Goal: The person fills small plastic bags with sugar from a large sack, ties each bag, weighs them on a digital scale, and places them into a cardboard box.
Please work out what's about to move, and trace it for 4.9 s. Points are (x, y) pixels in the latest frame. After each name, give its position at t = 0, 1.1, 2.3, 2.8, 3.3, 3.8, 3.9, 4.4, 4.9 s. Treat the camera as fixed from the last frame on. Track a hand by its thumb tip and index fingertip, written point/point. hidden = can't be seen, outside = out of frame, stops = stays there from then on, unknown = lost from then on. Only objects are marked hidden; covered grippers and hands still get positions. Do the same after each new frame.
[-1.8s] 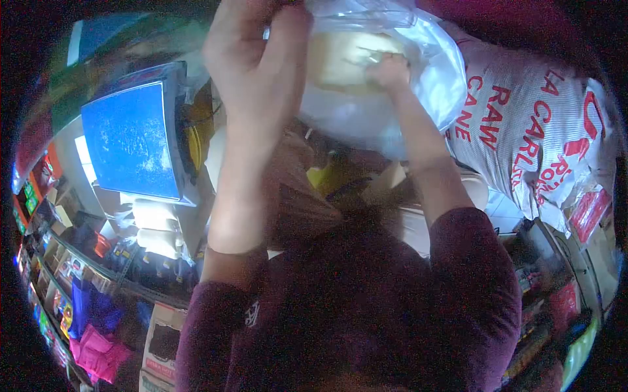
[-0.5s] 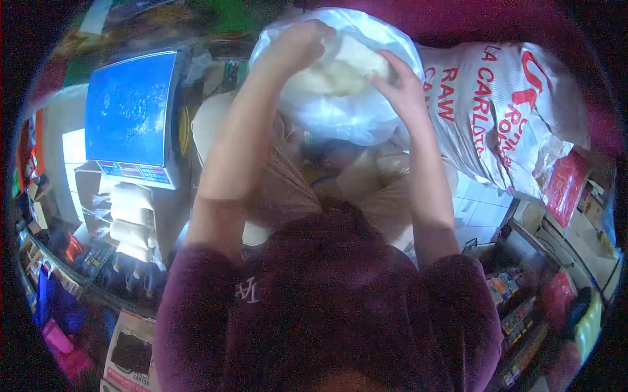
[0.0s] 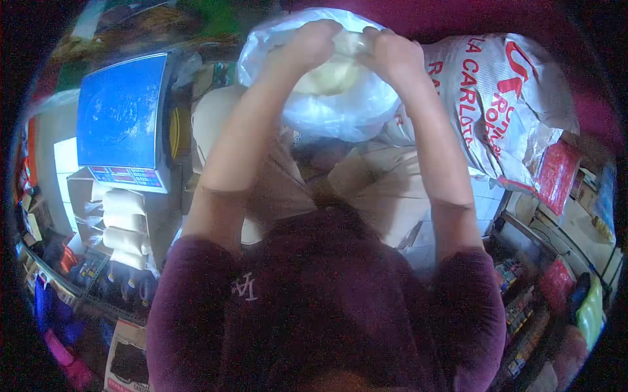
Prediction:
clear plastic bottle scoop with black cap: (357, 44) (346, 59) (322, 64) (353, 30) (347, 27) (346, 44) (332, 65) (310, 61) (308, 74)
small clear plastic bag of sugar: (339, 54) (315, 24) (297, 31) (323, 47) (331, 49) (306, 25) (304, 18) outside (311, 14)
left hand: (327, 44)/(340, 27) (301, 16)/outside (283, 19)/outside (324, 34)/(329, 18) (330, 38)/(339, 25) (297, 23)/(305, 1) (292, 13)/outside outside (291, 16)/outside
right hand: (358, 53)/(368, 32) (355, 68)/(357, 62) (324, 74)/(325, 59) (368, 44)/(374, 17) (361, 18)/(363, 13) (365, 53)/(374, 36) (344, 72)/(351, 57) (307, 59)/(306, 57) (316, 81)/(309, 63)

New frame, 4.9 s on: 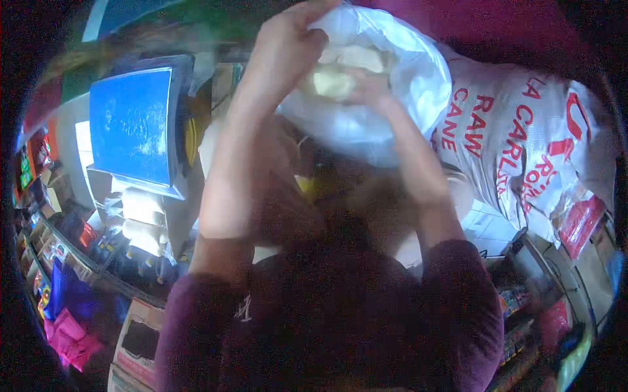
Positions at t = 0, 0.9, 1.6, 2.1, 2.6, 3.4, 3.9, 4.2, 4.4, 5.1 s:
clear plastic bottle scoop with black cap: (339, 83) (383, 48) (363, 83) (333, 87) (362, 73) (404, 46) (404, 51) (404, 54) (404, 62) (372, 92)
small clear plastic bag of sugar: (339, 31) (364, 74) (342, 33) (342, 17) (341, 50) (364, 68) (365, 68) (366, 66) (368, 69) (282, 83)
left hand: (311, 34)/outside (362, 63)/(374, 31) (331, 28)/outside (327, 28)/outside (330, 40)/(339, 4) (361, 56)/(366, 17) (359, 53)/(362, 18) (356, 52)/(364, 16) (360, 53)/(368, 20) (246, 70)/(258, 4)
right hand: (347, 92)/(341, 71) (404, 43)/(405, 28) (377, 87)/(379, 77) (339, 86)/(340, 80) (368, 90)/(367, 65) (422, 51)/(421, 25) (429, 58)/(427, 28) (427, 62)/(423, 33) (430, 69)/(429, 44) (371, 111)/(383, 85)

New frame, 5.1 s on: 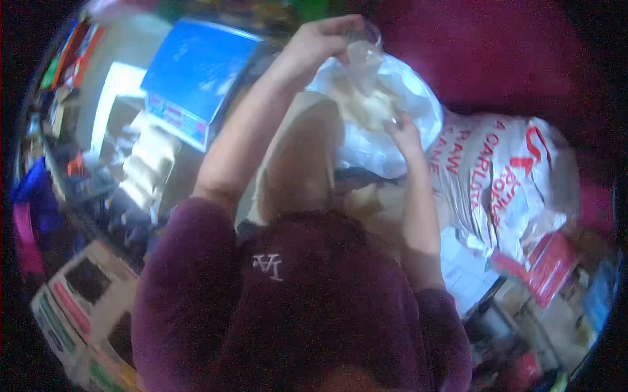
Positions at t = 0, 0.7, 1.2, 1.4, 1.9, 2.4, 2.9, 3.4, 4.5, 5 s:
clear plastic bottle scoop with black cap: (387, 112) (378, 112) (381, 114) (375, 113) (376, 112) (379, 113) (383, 114) (386, 113) (244, 55) (230, 53)
small clear plastic bag of sugar: (363, 59) (156, 38) (174, 65) (173, 64) (170, 68) (166, 70) (166, 72) (166, 72) (190, 63) (189, 63)
left hand: (344, 49)/(359, 25) (147, 43)/(143, 25) (204, 59)/(199, 41) (200, 60)/(195, 43) (215, 67)/(207, 43) (221, 64)/(204, 46) (235, 65)/(215, 46) (231, 89)/(210, 70) (191, 62)/(183, 52) (194, 63)/(186, 50)
right hand: (383, 123)/(394, 111) (382, 122)/(390, 110) (382, 127)/(390, 115) (379, 128)/(387, 115) (378, 126)/(388, 113) (380, 128)/(390, 115) (384, 125)/(394, 114) (386, 124)/(397, 114) (255, 50)/(249, 35) (234, 57)/(235, 39)

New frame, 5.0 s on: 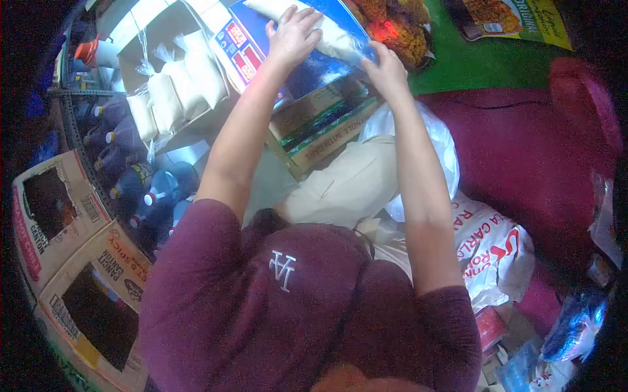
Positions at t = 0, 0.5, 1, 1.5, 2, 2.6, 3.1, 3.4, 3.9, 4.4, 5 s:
clear plastic bottle scoop with black cap: (358, 53) (363, 55) (366, 60) (368, 65) (348, 51) (391, 79) (423, 158) (420, 166) (413, 167) stops
small clear plastic bag of sugar: (313, 28) (306, 25) (306, 25) (306, 25) (306, 25) (306, 25) (306, 25) (306, 25) (303, 23) (309, 20) (307, 15)
left hand: (319, 32)/(319, 14) (318, 41)/(315, 21) (383, 201)/(404, 204) (384, 199)/(405, 204) (378, 204)/(388, 219) (380, 202)/(396, 214) (386, 203)/(401, 213) (404, 164)/(413, 155) (358, 57)/(359, 45) (334, 1)/outside unknown
right hand: (361, 60)/(369, 43) (370, 66)/(378, 49) (379, 73)/(386, 56) (378, 78)/(386, 60) (358, 62)/(365, 43) (401, 99)/(408, 81) (423, 171)/(433, 162) (415, 174)/(430, 169) (425, 217)/(441, 211) (435, 250)/(446, 246) unknown

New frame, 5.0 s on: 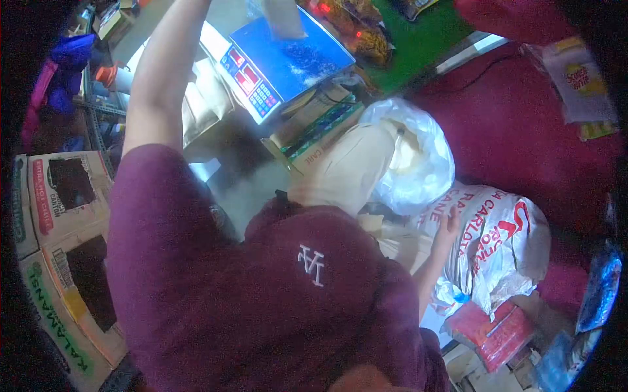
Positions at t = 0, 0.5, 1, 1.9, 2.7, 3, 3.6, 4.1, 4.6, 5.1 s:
clear plastic bottle scoop with black cap: (404, 157) (404, 157) (404, 157) (404, 157) (404, 157) (406, 159) (392, 155) (420, 150) (425, 173) (437, 119)
small clear plastic bag of sugar: (286, 33) (282, 28) (289, 43) (296, 47) stops

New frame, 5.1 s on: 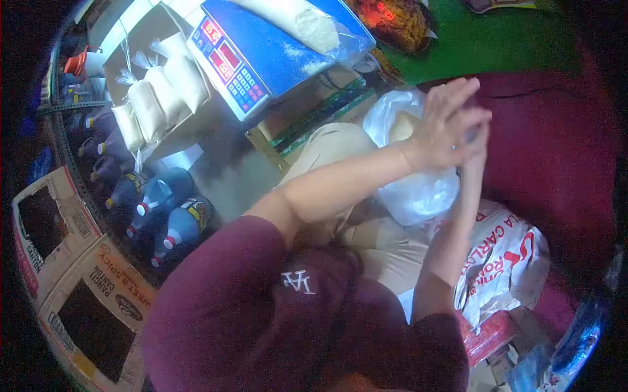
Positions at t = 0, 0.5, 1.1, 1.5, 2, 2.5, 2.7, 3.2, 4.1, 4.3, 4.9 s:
clear plastic bottle scoop with black cap: (467, 132) (354, 53) (347, 51) (340, 41) (374, 69) (428, 172) (429, 178) (410, 172) (397, 159) (406, 160) (410, 149)
left hand: (477, 142)/(479, 107) (468, 134)/(473, 95) (472, 172)/(490, 136) (465, 148)/(477, 106) (456, 163)/(470, 124) (312, 204)/(314, 176) (335, 202)/(340, 175) (349, 114)/(347, 82) (372, 176)/(383, 151) stops
right hand: (456, 128)/(473, 111) (372, 71)/(379, 48) (368, 68)/(373, 46) (353, 54)/(359, 34) (379, 98)/(390, 74) (423, 182)/(437, 170) (423, 188)/(437, 178) (401, 189)/(422, 177) (394, 160)/(399, 159) (397, 165)/(404, 164) (404, 163)/(419, 155)

